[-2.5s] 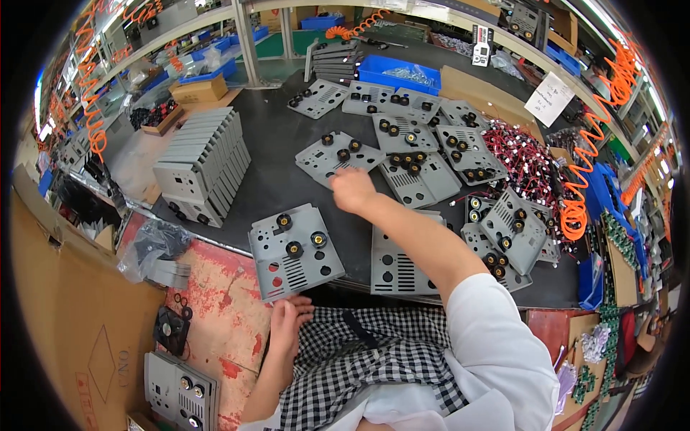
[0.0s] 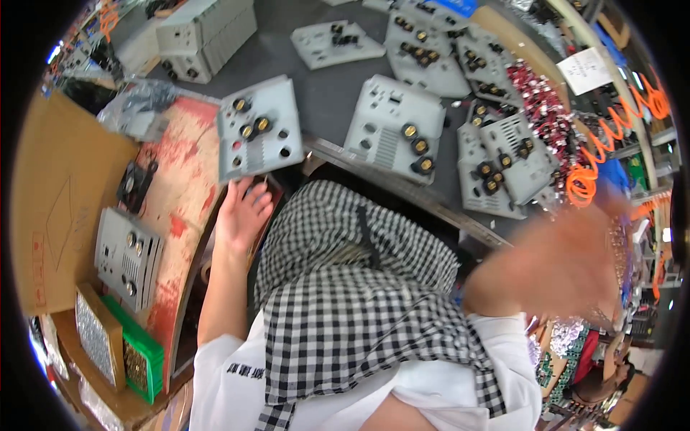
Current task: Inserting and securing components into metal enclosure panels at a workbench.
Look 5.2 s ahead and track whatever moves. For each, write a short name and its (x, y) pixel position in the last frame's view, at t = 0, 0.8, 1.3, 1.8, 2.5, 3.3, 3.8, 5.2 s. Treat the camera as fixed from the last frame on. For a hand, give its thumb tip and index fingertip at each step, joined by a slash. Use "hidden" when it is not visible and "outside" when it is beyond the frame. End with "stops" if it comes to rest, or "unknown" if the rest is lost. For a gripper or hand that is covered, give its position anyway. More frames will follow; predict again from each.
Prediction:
gray metal enclosure panel: (260, 127) (260, 127) (260, 127) (260, 127) (260, 127) (260, 127) (260, 127) (249, 142)
black and brass socket connector: (262, 125) (262, 125) (262, 125) (262, 125) (284, 168) (279, 184) (276, 193) (279, 161)
left hand: (228, 186)/(250, 180) (288, 211)/(303, 211) (293, 215)/(306, 218) (292, 214)/(305, 217) (287, 190)/(274, 174) (279, 184)/(284, 181) (273, 200)/(279, 196) (278, 178)/(287, 169)

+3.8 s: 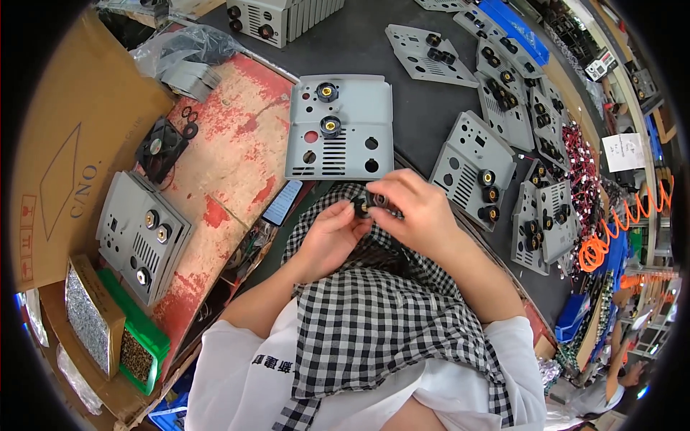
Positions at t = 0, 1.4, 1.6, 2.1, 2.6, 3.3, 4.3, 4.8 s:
black and brass socket connector: (367, 204) (372, 165) stops
black and brass socket connector: (330, 126) (330, 126) (330, 126) (330, 126) (330, 126) (403, 189) (369, 194) (373, 147)
left hand: (350, 203)/(357, 200) (358, 179)/(368, 171) (359, 179)/(369, 170) (357, 179)/(374, 162) (356, 178)/(370, 167) (398, 204)/(399, 192) (356, 193)/(361, 189) (349, 147)/(359, 144)
right hand: (377, 208)/(376, 188) (384, 174)/(377, 161) (382, 179)/(373, 162) (375, 155)/(379, 148) (327, 154)/(324, 129) (409, 204)/(409, 172) (374, 209)/(369, 184) (384, 176)/(380, 153)

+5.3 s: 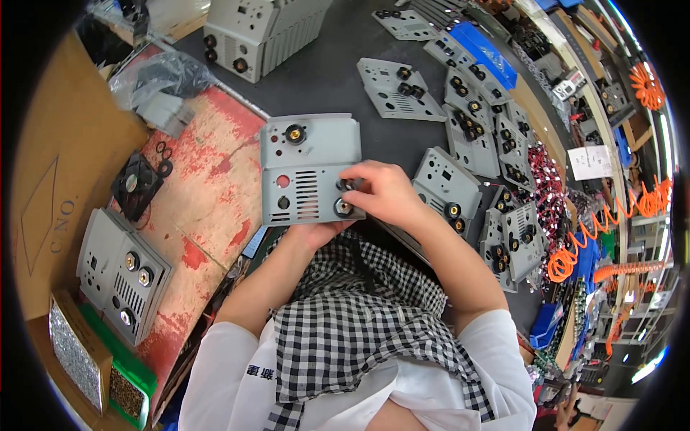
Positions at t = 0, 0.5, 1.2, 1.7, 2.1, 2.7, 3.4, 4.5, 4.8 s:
gray metal enclosure panel: (310, 169) (296, 169) (297, 166) (310, 167) (308, 165) (312, 162) (312, 162) (308, 166) (309, 172)
black and brass socket connector: (294, 134) (294, 134) (294, 134) (294, 134) (294, 130) (343, 225) hidden (286, 204) (289, 210)
left hand: (326, 178)/(344, 177) (305, 182)/(319, 179) (302, 181)/(313, 176) (316, 179)/(329, 176) (318, 179)/(336, 175) (361, 228)/(347, 216) (328, 251)/(334, 236) (279, 215)/(287, 204) (278, 217)/(293, 206)
right hand: (351, 194)/(345, 175) (330, 192)/(330, 188) (329, 189)/(331, 183) (349, 180)/(351, 180) (309, 162)/(305, 132) (356, 223)/(346, 202) (334, 270)/(318, 261) (312, 216)/(307, 197) (318, 220)/(311, 200)

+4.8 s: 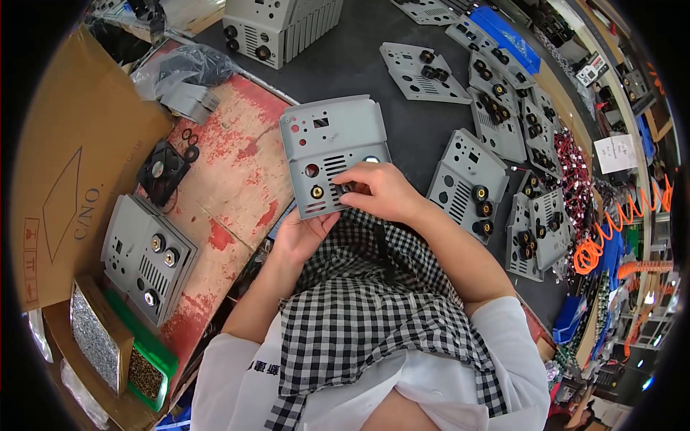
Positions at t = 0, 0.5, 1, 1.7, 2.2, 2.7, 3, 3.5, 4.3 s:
gray metal enclosure panel: (336, 154) (356, 164) (377, 176) (370, 171) (169, 199) (134, 266) (138, 263) stops
gray metal enclosure panel: (468, 184) (468, 184) (468, 184) (468, 184) (468, 184) (468, 184) (468, 184) (468, 178) (436, 161)
black and brass socket connector: (317, 192) hidden hidden (348, 218) (144, 301) stops
left hand: (306, 199)/(321, 188) (333, 233)/(337, 211) (352, 246)/(360, 220) (346, 245)/(353, 220) (173, 294)/(154, 251) (150, 321)/(133, 300) unknown
right hand: (346, 200)/(339, 181) (340, 226)/(333, 211) (358, 233)/(354, 220) (356, 239)/(359, 227) (268, 234)/(265, 219) (185, 265)/(177, 254) (205, 260)/(178, 241) (418, 225)/(421, 204) (432, 217)/(435, 212)

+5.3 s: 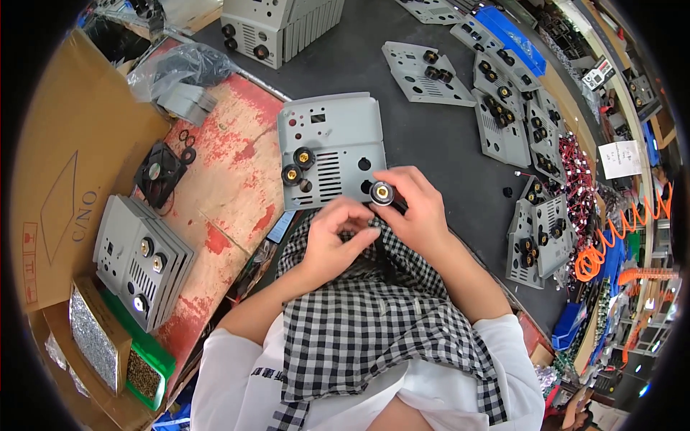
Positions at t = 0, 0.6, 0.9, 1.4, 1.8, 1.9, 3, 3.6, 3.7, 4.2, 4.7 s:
black and brass socket connector: (382, 193) (394, 214) (384, 218) (381, 219) (359, 209) (366, 187) stops
black and brass socket connector: (304, 157) (304, 157) (304, 157) (304, 157) (304, 157) (304, 157) (304, 157) (304, 157) (304, 157) (304, 157) (328, 159)
left hand: (376, 231)/(373, 218) (384, 215)/(390, 215) (372, 211)/(380, 213) (363, 211)/(376, 208) (346, 207)/(352, 206) (351, 188)/(358, 183) (352, 201)/(360, 200) (354, 204)/(367, 193) (356, 204)/(371, 191) (354, 204)/(369, 189) (371, 227)/(373, 221)
right hand: (379, 202)/(377, 176) (403, 215)/(405, 198) (394, 223)/(388, 210) (387, 233)/(387, 204) (376, 205)/(373, 181) (373, 191)/(370, 168) (378, 194)/(376, 185) (373, 192)/(379, 183) (371, 178)/(377, 170) (370, 176)/(374, 171) (333, 172)/(332, 146)

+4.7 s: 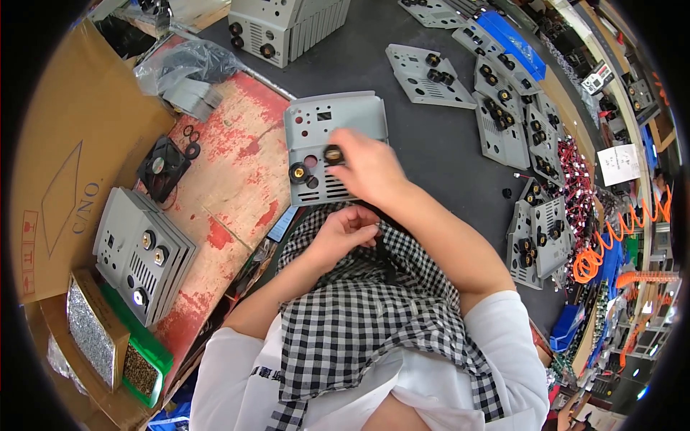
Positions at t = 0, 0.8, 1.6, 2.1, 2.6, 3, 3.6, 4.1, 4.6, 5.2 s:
black and brass socket connector: (334, 155) (393, 203) (366, 211) (370, 171) (372, 172) (366, 173) (368, 169) (368, 169) (371, 168) hidden
left hand: (373, 224)/(375, 219) (381, 202)/(387, 202) (352, 211)/(359, 210) (350, 167)/(365, 165) (359, 167)/(374, 164) (354, 165)/(371, 161) (356, 165)/(370, 161) (354, 165)/(367, 162) (355, 164)/(368, 160) (366, 171)/(379, 173)
right hand: (337, 169)/(338, 143) (398, 205)/(397, 191) (378, 217)/(377, 197) (383, 199)/(381, 177) (382, 182)/(376, 167) (378, 180)/(376, 170) (376, 178)/(377, 167) (372, 179)/(376, 168) (374, 158)/(375, 145) (324, 189)/(320, 167)

